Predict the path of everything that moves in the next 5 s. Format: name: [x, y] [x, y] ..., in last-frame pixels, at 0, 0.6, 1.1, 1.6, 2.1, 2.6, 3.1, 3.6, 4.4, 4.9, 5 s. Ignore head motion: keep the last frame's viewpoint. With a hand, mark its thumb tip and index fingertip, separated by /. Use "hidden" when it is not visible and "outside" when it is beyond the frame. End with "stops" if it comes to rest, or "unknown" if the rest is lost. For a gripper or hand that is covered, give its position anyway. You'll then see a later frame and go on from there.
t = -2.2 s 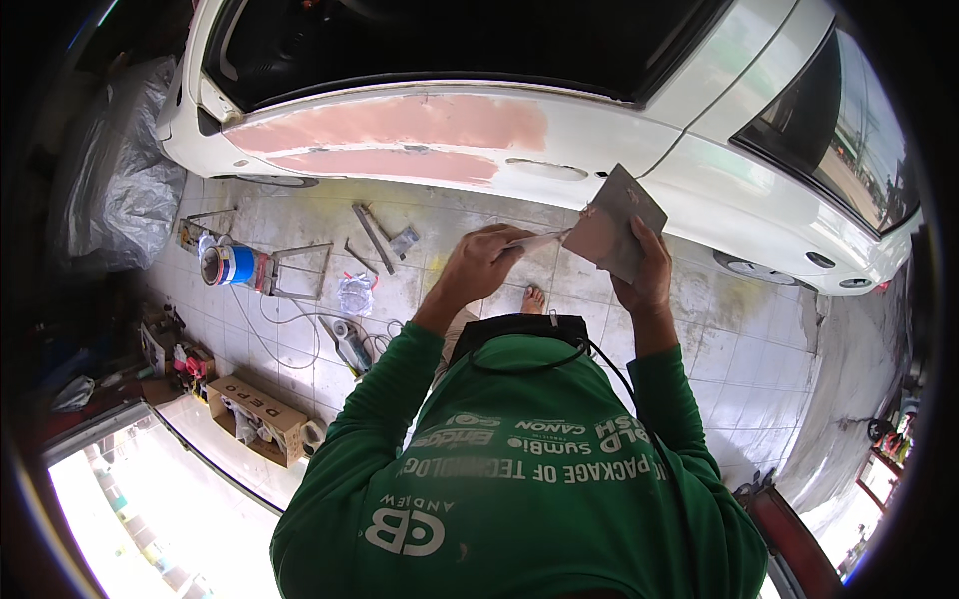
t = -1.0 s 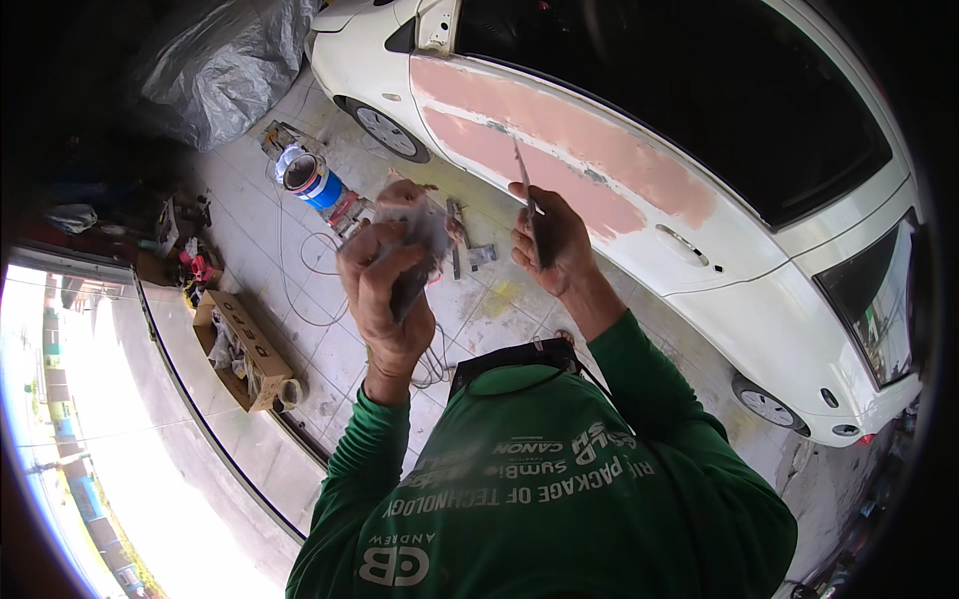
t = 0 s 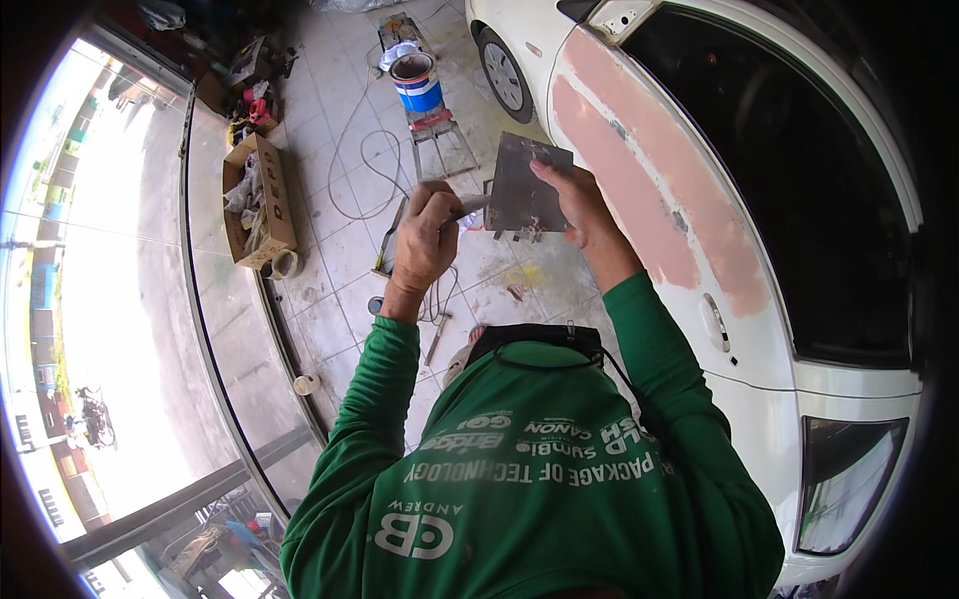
metal putty spreader with pale smears: [466, 207] [458, 162] [512, 212] [569, 161] [502, 189] [607, 167] [593, 204] [574, 153] [546, 170] [565, 182] [562, 152]
dark gray metal putty spreader: [527, 184] [536, 194] [500, 294] [481, 220] [484, 165] [609, 215] [595, 183] [581, 211] [515, 144] [514, 160] [538, 164]
left hand: [449, 216]/[452, 201] [467, 190]/[477, 174] [504, 249]/[518, 228] [467, 232]/[477, 211] [499, 180]/[494, 175] [606, 222]/[602, 214] [606, 205]/[597, 196] [573, 214]/[567, 207] [526, 157]/[516, 154] [525, 172]/[514, 168] [557, 186]/[547, 179]
right hand: [534, 160]/[528, 164] [529, 193]/[529, 184] [506, 223]/[503, 208] [601, 147]/[583, 105] [533, 137]/[503, 116] [633, 144]/[592, 131] [621, 159]/[581, 150] [604, 129]/[553, 123] [541, 172]/[526, 154] [559, 166]/[550, 149] [574, 151]/[568, 132]

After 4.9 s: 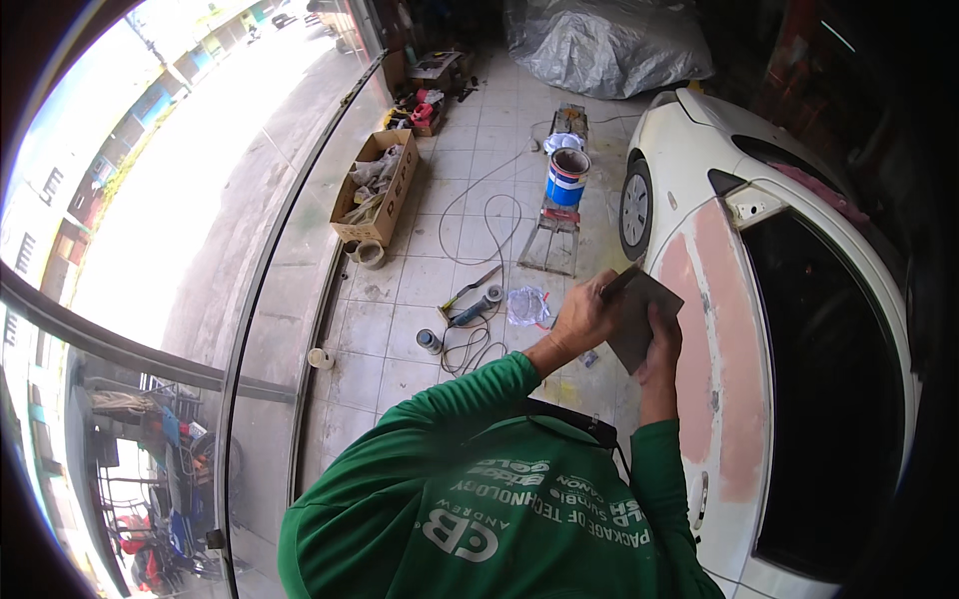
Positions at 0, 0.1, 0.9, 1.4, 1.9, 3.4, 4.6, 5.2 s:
metal putty spreader with pale smears: [644, 319] [654, 295] [641, 336] [691, 348] [676, 388] [628, 489] [595, 384] [680, 339]
dark gray metal putty spreader: [619, 283] [635, 294] [646, 299] [677, 384] [701, 358] [653, 491] [665, 402] [661, 409]
left hand: [622, 296]/[616, 289] [640, 318]/[635, 309] [642, 317]/[642, 308] [667, 376]/[667, 368] [693, 371]/[690, 369] [645, 495]/[651, 493] [634, 374]/[638, 369] [660, 359]/[672, 357]
right hand: [647, 304]/[646, 288] [663, 298]/[665, 282] [677, 318]/[661, 299] [722, 355]/[700, 322] [728, 381]/[720, 354] [662, 528]/[677, 515] [672, 415]/[669, 405] [668, 414]/[674, 408]

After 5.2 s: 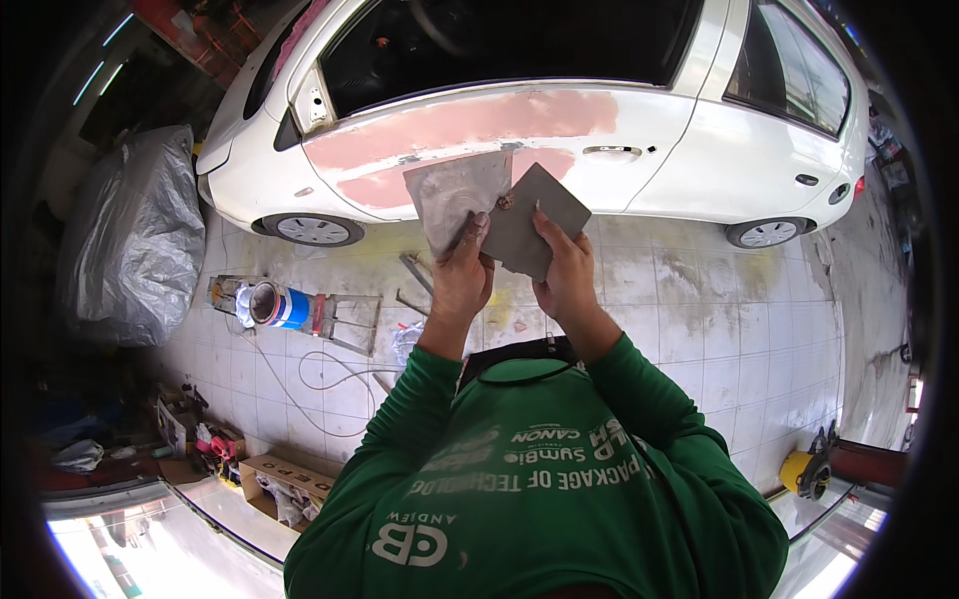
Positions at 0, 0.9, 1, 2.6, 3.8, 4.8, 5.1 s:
metal putty spreader with pale smears: [456, 198] [543, 291] [540, 288] hidden hidden [551, 213] [619, 260]
dark gray metal putty spreader: [535, 222] [550, 229] [558, 226] [568, 193] [543, 203] [615, 187] [610, 187]
left hand: [478, 223]/[474, 207] [521, 249]/[537, 238] [520, 265]/[525, 244] [553, 171]/[592, 172] [565, 255]/[563, 210] [539, 215]/[541, 200] [597, 272]/[615, 244]
right hand: [543, 215]/[534, 205] [581, 202]/[554, 210] [591, 201]/[563, 210] [582, 209]/[565, 200] [552, 198]/[544, 195] [646, 160]/[610, 127] [668, 162]/[604, 138]

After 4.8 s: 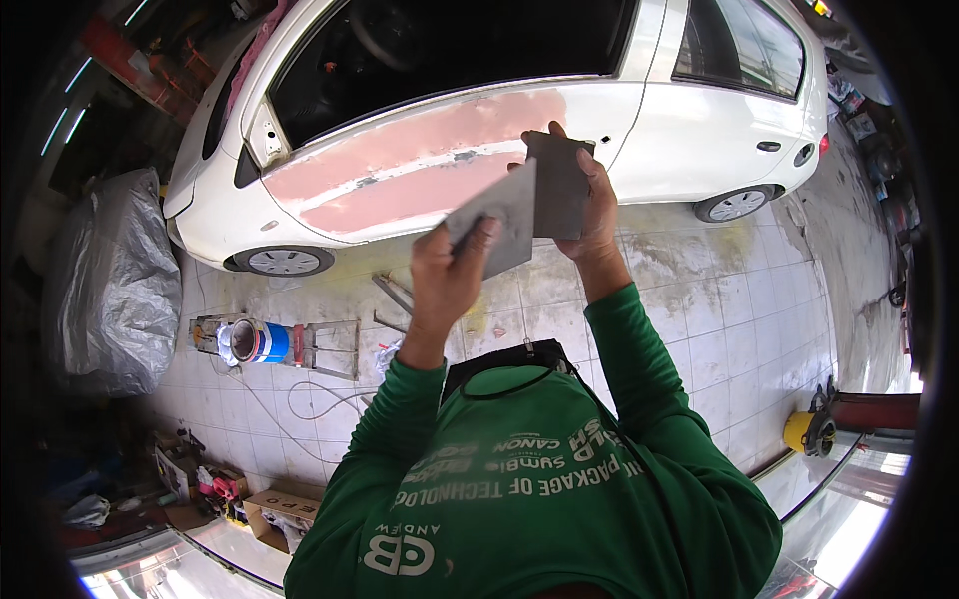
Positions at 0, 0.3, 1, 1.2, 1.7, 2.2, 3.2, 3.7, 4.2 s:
metal putty spreader with pale smears: [496, 222] [572, 258] [536, 215] [555, 231] [544, 216] [513, 201] [516, 216] [497, 217] [482, 203]
dark gray metal putty spreader: [559, 186] [556, 185] [559, 218] [560, 201] [544, 186] [536, 225] [534, 250] [529, 244] [537, 227]
left hand: [484, 226]/[484, 210] [552, 273]/[566, 242] [545, 237]/[544, 227] [543, 251]/[545, 234] [548, 233]/[541, 222] [528, 224]/[525, 212] [514, 233]/[512, 220] [507, 225]/[504, 215] [474, 205]/[473, 200]
right hand: [586, 154]/[548, 126] [611, 151]/[544, 137] [576, 185]/[548, 152] [584, 183]/[549, 157] [574, 177]/[536, 170] [563, 184]/[521, 178] [551, 205]/[506, 199] [536, 209]/[504, 199] [561, 212]/[538, 211]

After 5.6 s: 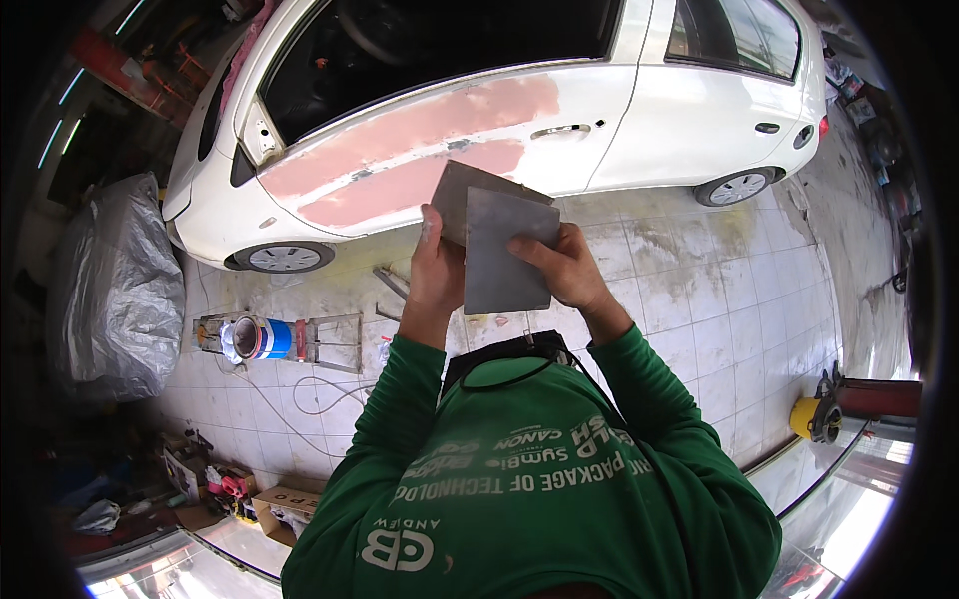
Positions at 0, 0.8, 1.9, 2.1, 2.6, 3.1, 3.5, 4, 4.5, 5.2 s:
metal putty spreader with pale smears: [457, 199] [467, 208] [467, 263] [467, 270] [457, 232] [459, 218] [467, 187] [533, 112] [513, 212] [566, 125]
dark gray metal putty spreader: [508, 252] [536, 219] [555, 274] [549, 239] [512, 228] [501, 211] [432, 217] [496, 145] [480, 249] [522, 136]
left hand: [429, 203]/[466, 191] [492, 236]/[491, 222] [450, 279]/[453, 263] [461, 262]/[462, 250] [460, 205]/[467, 198] [448, 152]/[469, 174] [416, 210]/[437, 185] [548, 268]/[552, 216] [471, 248]/[475, 218] [536, 242]/[535, 217]
right hand: [519, 240]/[510, 235] [541, 209]/[532, 201] [563, 243]/[552, 246] [560, 215]/[543, 221] [531, 211]/[517, 213] [507, 193]/[493, 190] [455, 199]/[434, 202] [519, 134]/[491, 137] [513, 221]/[481, 229] [554, 134]/[520, 131]

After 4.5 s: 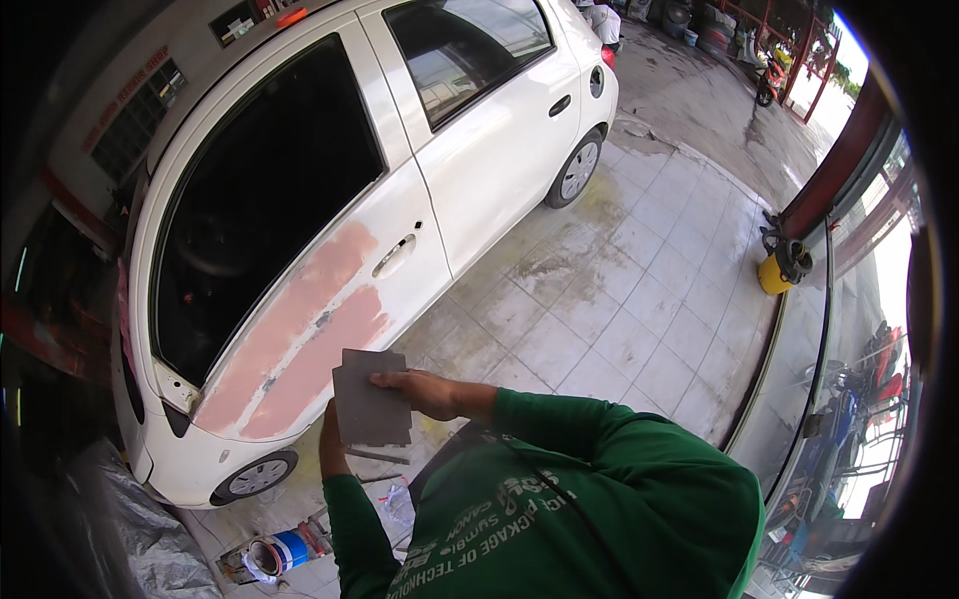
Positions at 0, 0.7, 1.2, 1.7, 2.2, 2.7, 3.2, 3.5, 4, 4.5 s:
metal putty spreader with pale smears: [376, 361] [372, 267] [306, 312] [330, 378] [333, 386] [426, 379] [392, 341] [338, 337] [410, 371] [334, 393]
dark gray metal putty spreader: [370, 404] [345, 300] [337, 333] [357, 393] [380, 316] [384, 323] [406, 325] [383, 377] [380, 327] [357, 376]
left hand: [374, 400]/[364, 374] [403, 375]/[389, 358] [347, 380]/[363, 343] [302, 385]/[327, 373] [332, 397]/[322, 383] [413, 396]/[414, 365] [405, 358]/[394, 344] [358, 350]/[351, 342] [406, 381]/[395, 362] [354, 408]/[341, 398]
right hand: [376, 370]/[364, 386] [364, 283]/[344, 294] [355, 314]/[340, 319] [358, 379]/[350, 374] [394, 267]/[355, 275] [399, 267]/[351, 294] [409, 266]/[368, 282] [372, 361]/[359, 335] [398, 291]/[360, 317] [339, 352]/[328, 348]

